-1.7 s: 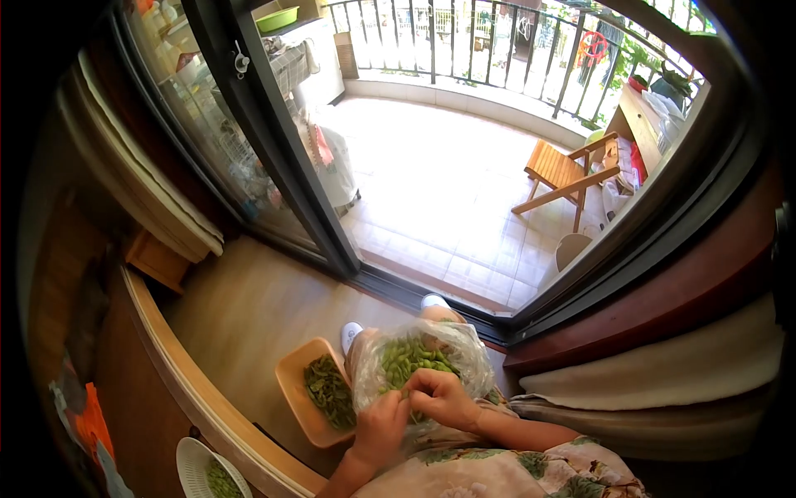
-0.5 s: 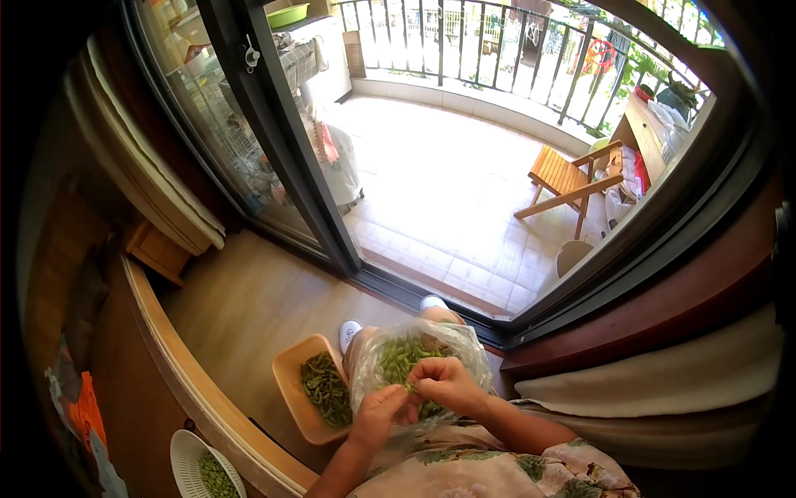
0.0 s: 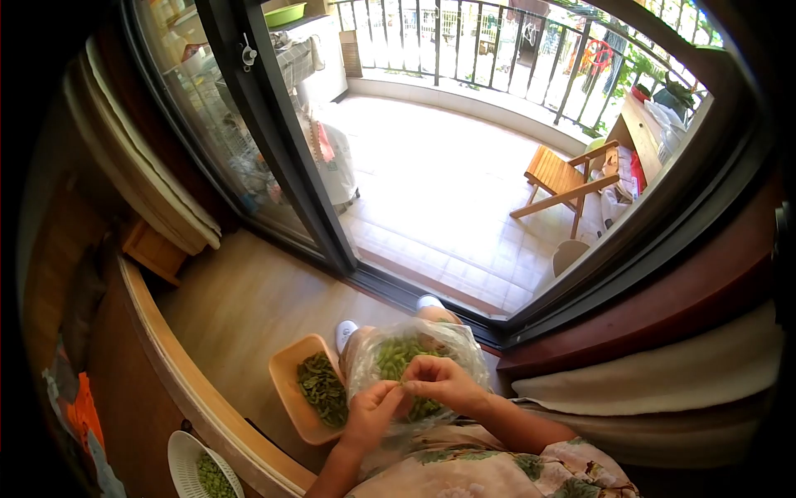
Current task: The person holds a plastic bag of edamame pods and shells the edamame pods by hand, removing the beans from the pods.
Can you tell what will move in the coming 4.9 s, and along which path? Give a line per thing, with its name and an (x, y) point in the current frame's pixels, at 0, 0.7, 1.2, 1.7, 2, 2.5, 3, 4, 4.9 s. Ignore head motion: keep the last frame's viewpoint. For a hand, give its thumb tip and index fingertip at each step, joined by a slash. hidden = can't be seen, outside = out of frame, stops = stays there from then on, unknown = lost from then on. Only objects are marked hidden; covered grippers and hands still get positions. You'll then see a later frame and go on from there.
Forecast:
left hand: (399, 388)/(408, 394) (403, 391)/(409, 399) (393, 392)/(405, 403) (403, 393)/(408, 405) (396, 390)/(407, 410) (392, 390)/(406, 404) (400, 388)/(410, 402) (390, 391)/(405, 387) (384, 388)/(397, 377)

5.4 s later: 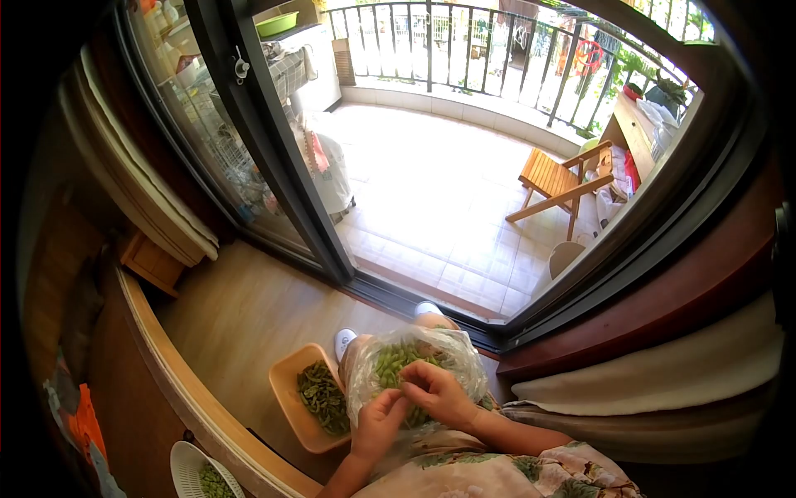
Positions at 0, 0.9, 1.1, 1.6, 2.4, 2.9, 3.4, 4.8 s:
left hand: (407, 402)/(410, 394) (390, 392)/(400, 408) (389, 391)/(400, 408) (390, 393)/(400, 406) (389, 391)/(405, 387) (400, 397)/(401, 397) (392, 396)/(402, 405) (400, 397)/(404, 410)
right hand: (405, 384)/(403, 382) (402, 388)/(402, 394) (403, 388)/(403, 393) (403, 393)/(406, 390) (407, 393)/(408, 387) (406, 386)/(411, 388) (399, 390)/(403, 394) (404, 399)/(405, 399)

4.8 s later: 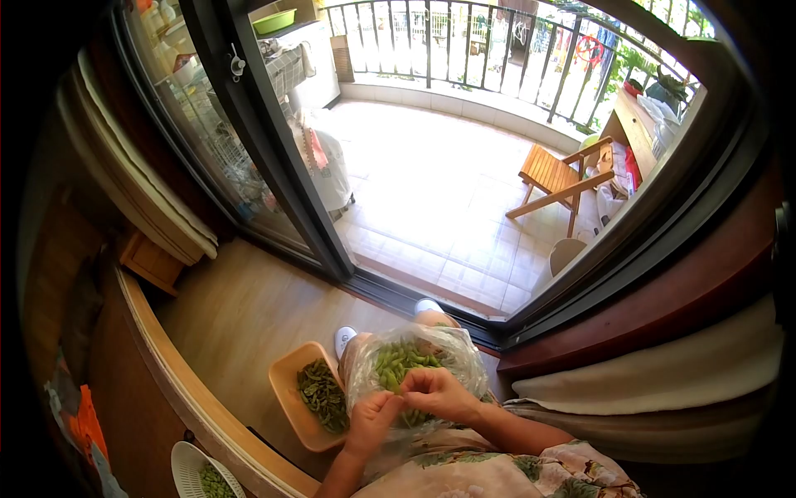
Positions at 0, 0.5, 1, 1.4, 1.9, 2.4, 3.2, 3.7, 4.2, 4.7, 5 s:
green edamame pod: (400, 396) (401, 396) (400, 392) (400, 391) (393, 390) (391, 390) (398, 389) (407, 378) stops
left hand: (400, 397)/(403, 409) (399, 399)/(405, 409) (400, 398)/(403, 408) (398, 396)/(398, 403) (393, 394)/(392, 404) (383, 388)/(397, 406) (391, 394)/(395, 412) (393, 396)/(405, 396) (242, 408)/(243, 396) (205, 475)/(205, 471) (206, 466)/(205, 465)
right hand: (403, 398)/(405, 398) (407, 397)/(405, 396) (407, 395)/(405, 394) (405, 395)/(406, 394) (399, 394)/(402, 393) (399, 390)/(398, 394) (399, 391)/(401, 397) (408, 377)/(406, 378) stops

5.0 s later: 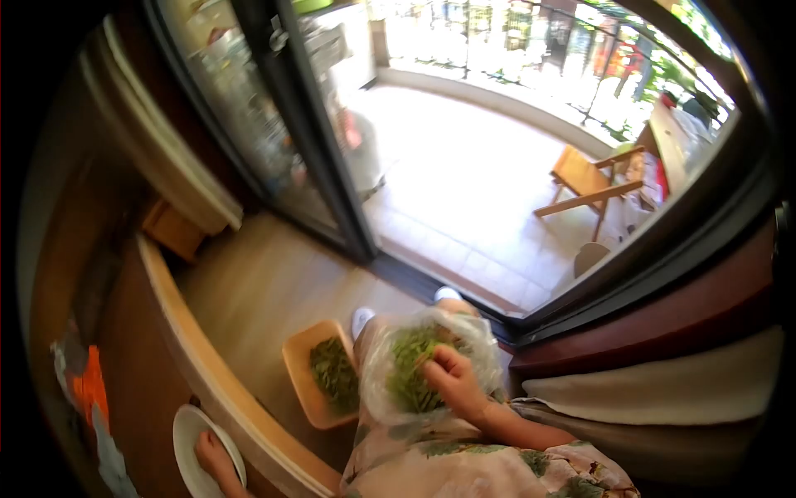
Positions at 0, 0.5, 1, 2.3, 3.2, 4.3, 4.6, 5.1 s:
green edamame pod: (425, 359) (391, 385) (324, 379) hidden hidden hidden hidden hidden
green edamame pod: hidden hidden hidden (391, 380) (411, 377) stops
left hand: (209, 433)/(208, 433) (378, 400)/(379, 382) (332, 381)/(336, 368) (379, 379)/(386, 376) (408, 386)/(409, 384) (414, 390)/(402, 393) (407, 387)/(405, 392) (399, 377)/(408, 394)
right hand: (425, 365)/(421, 367) (401, 391)/(403, 393) (419, 374)/(414, 368) (403, 388)/(405, 385) (416, 378)/(414, 373) (418, 382)/(417, 382) (416, 380)/(416, 381) (420, 376)/(417, 376)

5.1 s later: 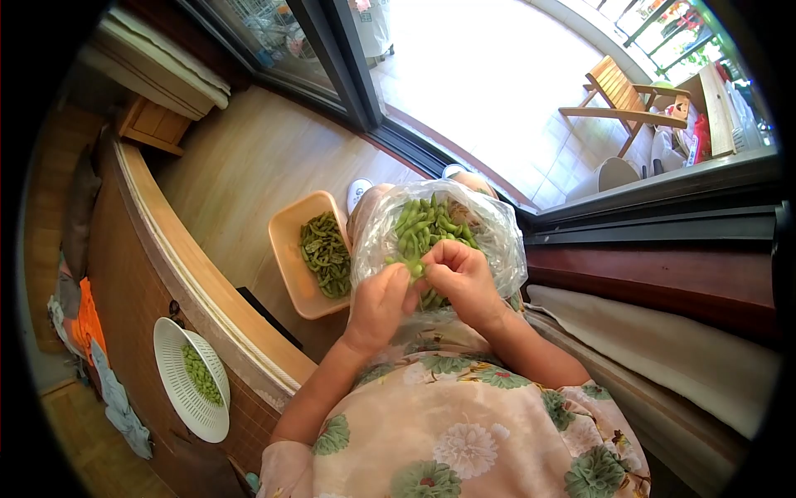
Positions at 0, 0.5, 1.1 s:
left hand: (403, 269)/(412, 291) (409, 275)/(408, 270) (415, 279)/(413, 268)

